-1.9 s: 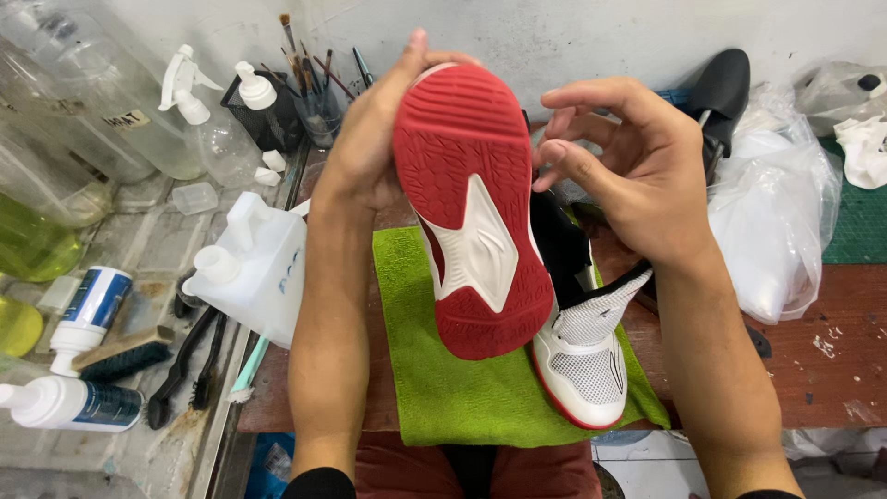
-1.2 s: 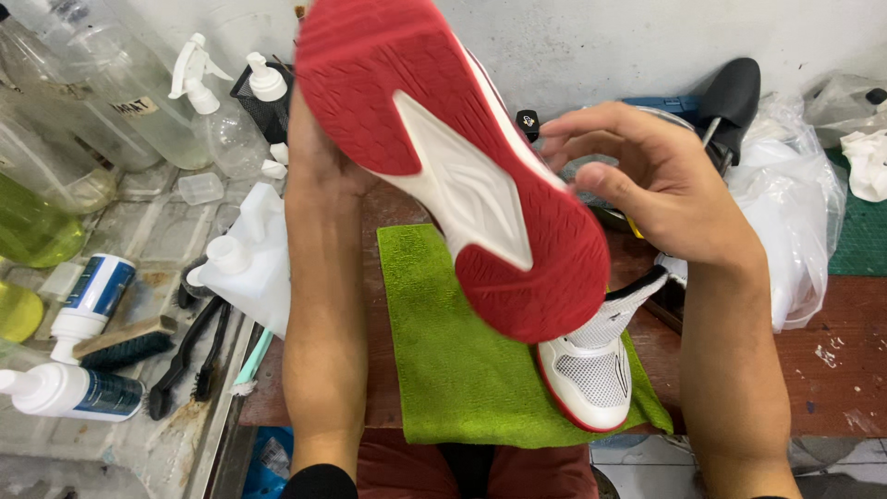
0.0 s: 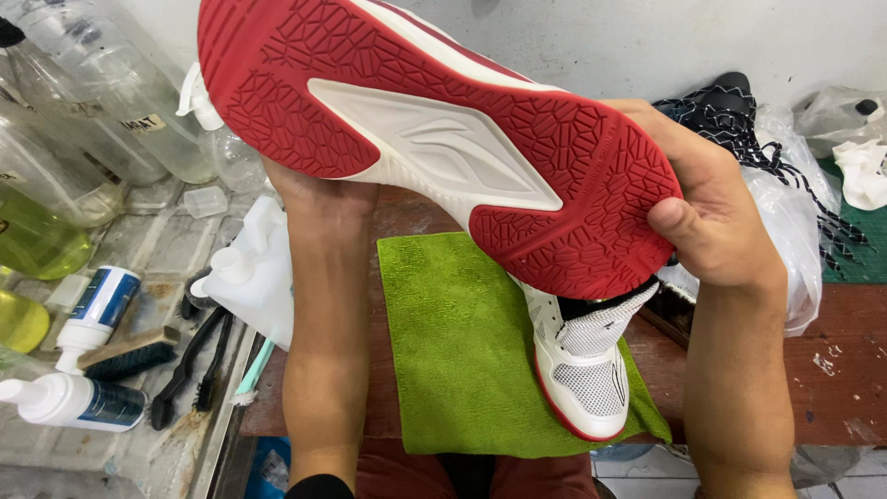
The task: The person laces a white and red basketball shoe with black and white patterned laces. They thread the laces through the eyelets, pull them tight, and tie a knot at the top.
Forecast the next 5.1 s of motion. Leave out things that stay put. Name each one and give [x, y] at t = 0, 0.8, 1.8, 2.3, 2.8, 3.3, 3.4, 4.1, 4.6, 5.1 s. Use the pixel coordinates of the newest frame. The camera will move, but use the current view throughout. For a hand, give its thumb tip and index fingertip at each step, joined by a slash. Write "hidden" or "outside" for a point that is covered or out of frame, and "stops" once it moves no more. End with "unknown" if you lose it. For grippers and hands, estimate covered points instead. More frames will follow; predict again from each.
white and red basketball shoe: [441, 141] [437, 123] [426, 85] [426, 99] [469, 70] [472, 85] [478, 89] [540, 180] [541, 184] [551, 175]
left hand: [266, 77]/[309, 44] [252, 81]/[292, 33] [247, 71]/[289, 19] [260, 72]/[294, 24] [279, 8]/outside [424, 39]/outside [421, 42]/outside [510, 133]/[519, 113] [502, 133]/[521, 67] [510, 117]/[525, 60]
right hand: [664, 212]/[587, 127] [646, 179]/[640, 82] [561, 247]/[725, 36] [560, 254]/[732, 47] [662, 98]/[635, 74] [661, 93]/[586, 179] [666, 95]/[583, 147] [633, 109]/[633, 134] [671, 127]/[634, 59] [685, 142]/[614, 68]

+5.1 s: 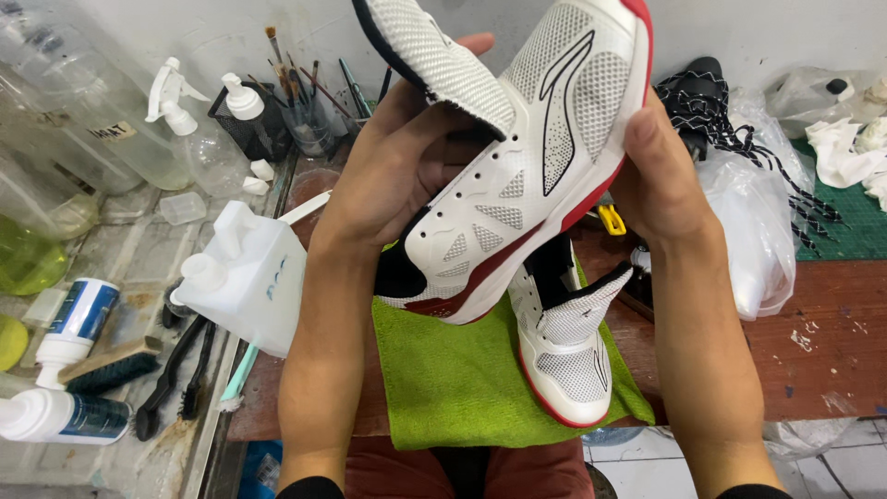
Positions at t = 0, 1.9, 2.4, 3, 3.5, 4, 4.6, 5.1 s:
white and red basketball shoe: [516, 166] [510, 224] [466, 143] [491, 141] [476, 210] [439, 310] [435, 307] [447, 319]
black and white patterned shoelace: [721, 128] [721, 128] [721, 128] [721, 128] [721, 128] [721, 128] [755, 119] [803, 135]
left hand: [471, 110]/[485, 53] [481, 193]/[510, 159] [458, 80]/[483, 66] [456, 134]/[487, 130] [485, 195]/[448, 213] [460, 261]/[440, 235] [445, 252]/[442, 248] [658, 197]/[673, 131]
right hand: [639, 128]/[574, 57] [527, 215]/[513, 100] [481, 223]/[540, 51] [515, 172]/[530, 63] [511, 258]/[496, 198] [589, 211]/[586, 191] [690, 152]/[697, 131] [683, 134]/[673, 111]

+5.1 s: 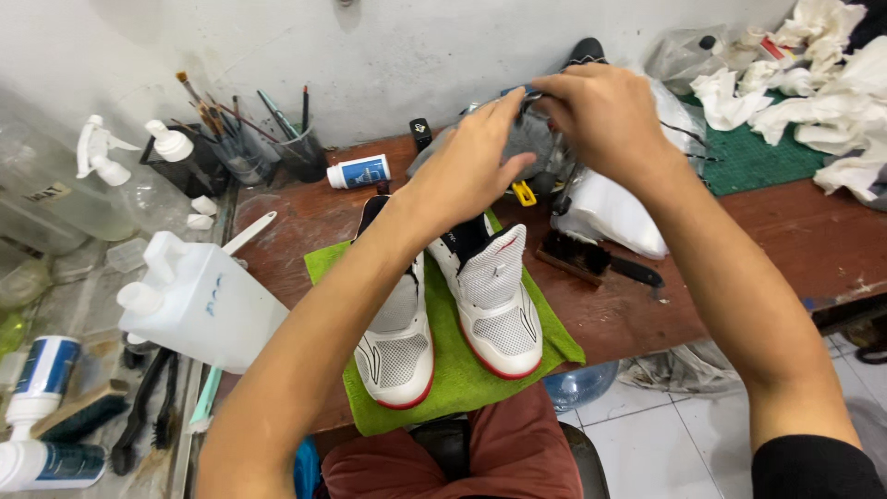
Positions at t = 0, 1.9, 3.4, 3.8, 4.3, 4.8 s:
white and red basketball shoe: [394, 312] [394, 312] [394, 312] [383, 311] [387, 305] [396, 289]
white and red basketball shoe: [488, 284] [488, 284] [506, 130] [499, 126] stops
black and white patterned shoelace: [554, 94] [481, 280] [317, 337] [345, 345] [345, 343] [355, 329]
left hand: [529, 164]/[528, 107] outside [326, 282]/[335, 262] [355, 282]/[358, 251] [348, 340]/[360, 291] [375, 312]/[362, 289]
right hand: [549, 108]/[538, 89] [646, 21]/[619, 55] [500, 107]/[511, 79] [408, 289]/[403, 213] [394, 287]/[413, 280] [398, 264]/[417, 265]

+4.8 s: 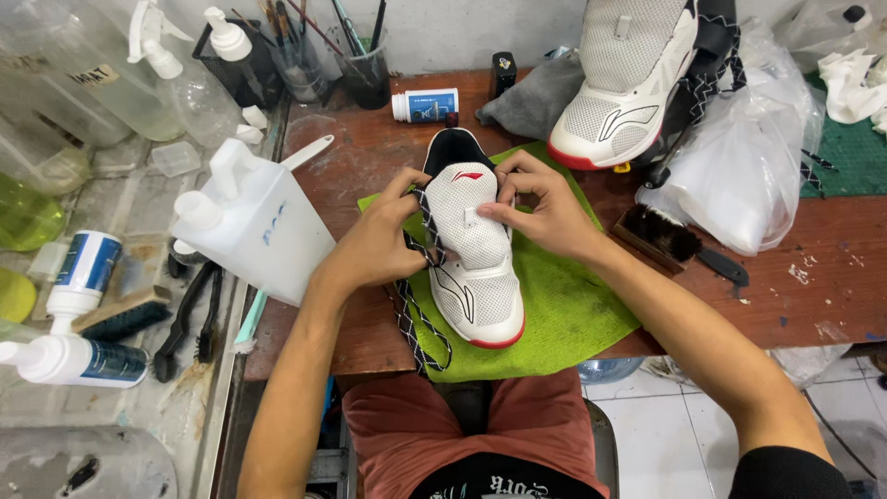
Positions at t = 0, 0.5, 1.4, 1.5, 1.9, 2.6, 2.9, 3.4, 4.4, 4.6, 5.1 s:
black and white patterned shoelace: [419, 277] [427, 266] [449, 254] [451, 253] [463, 197] [486, 236] [471, 231] [464, 238] [544, 246] [494, 231] [528, 235]
left hand: [449, 264]/[439, 237] [453, 268]/[441, 218] [444, 248]/[442, 178] [442, 246]/[448, 174] [488, 197]/[520, 154] [456, 163]/[454, 162] [439, 188]/[455, 172] [468, 232]/[479, 220] [460, 219]/[463, 197] [446, 216]/[442, 198] [427, 247]/[441, 231]
right hand: [481, 216]/[501, 220] [496, 254]/[503, 228] [486, 251]/[485, 252] [485, 243]/[482, 235] [522, 194]/[522, 198] [726, 104]/[702, 145] [562, 174]/[577, 162] [506, 214]/[506, 212] [591, 180]/[591, 164] [493, 266]/[484, 236] [544, 234]/[548, 228]

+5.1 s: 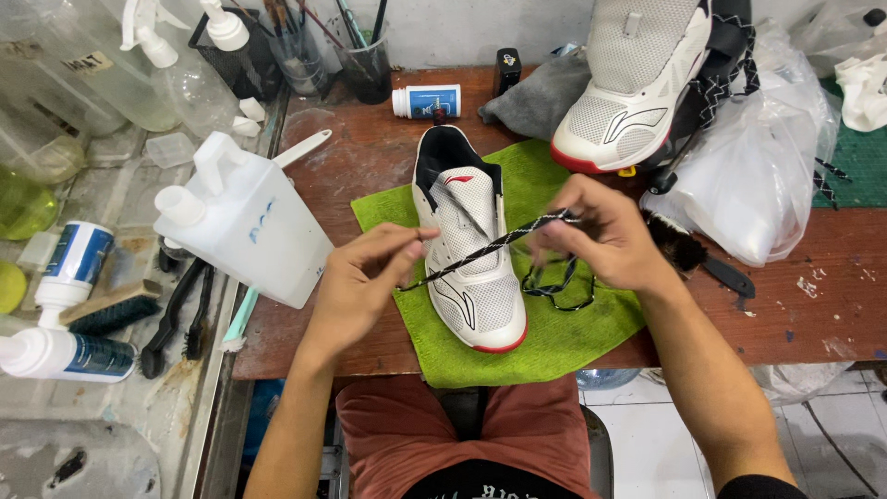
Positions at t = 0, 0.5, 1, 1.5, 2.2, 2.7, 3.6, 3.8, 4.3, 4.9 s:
black and white patterned shoelace: [527, 243] [474, 296] [476, 310] [568, 254] [575, 248] [469, 288] [467, 295] [496, 286] [497, 280] [546, 255]
left hand: [421, 252]/[435, 236] [437, 286]/[444, 272] [441, 291]/[445, 275] [445, 285]/[452, 271] [443, 278]/[451, 248] [448, 249]/[449, 248] [428, 259]/[447, 260] [427, 260]/[446, 261] [449, 271]/[450, 249] [465, 317]/[461, 324]
right hand: [543, 243]/[547, 236] [480, 273]/[474, 267] [471, 280]/[459, 272] [468, 279]/[458, 278] [469, 271]/[465, 276] [463, 267]/[468, 266] [465, 269]/[467, 267] [484, 230]/[486, 232] [499, 301]/[494, 267] [542, 215]/[522, 199]

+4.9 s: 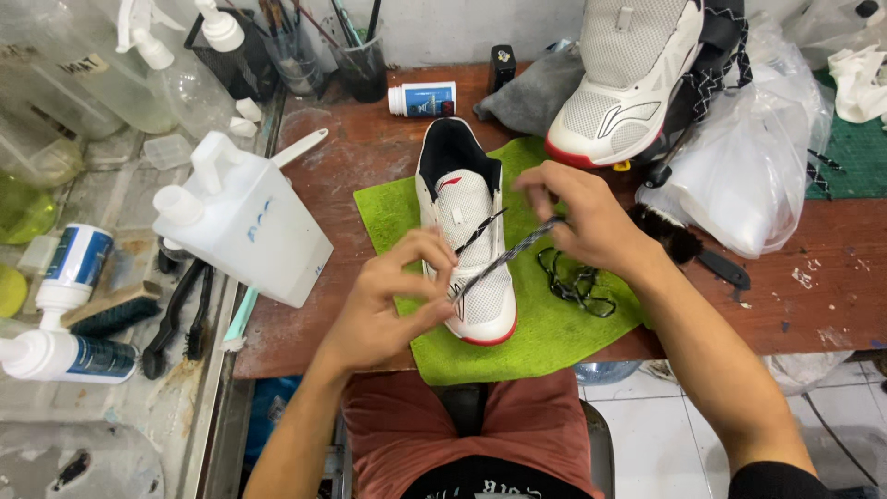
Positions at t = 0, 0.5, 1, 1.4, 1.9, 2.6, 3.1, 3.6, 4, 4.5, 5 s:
black and white patterned shoelace: [541, 249] [552, 268] [541, 228] [508, 223] [495, 234] [586, 294] [588, 275] [584, 217] [570, 225] [583, 223] [586, 223]
left hand: [461, 311]/[457, 318] [544, 279]/[534, 260] [465, 234]/[472, 213] [440, 238]/[453, 241] [445, 251]/[420, 240] [596, 378]/[575, 353] [553, 243]/[560, 221] [469, 189]/[474, 226] [458, 185]/[471, 208] [508, 239]/[513, 221] [511, 253]/[516, 224]
right hand: [537, 210]/[516, 195] [544, 220]/[519, 196] [568, 190]/[537, 190] [569, 195]/[536, 191] [606, 197]/[545, 189] [581, 195]/[526, 197] [599, 196]/[524, 186] [628, 151]/[579, 166] [528, 232]/[532, 247] [536, 210]/[541, 201] [524, 222]/[530, 214]

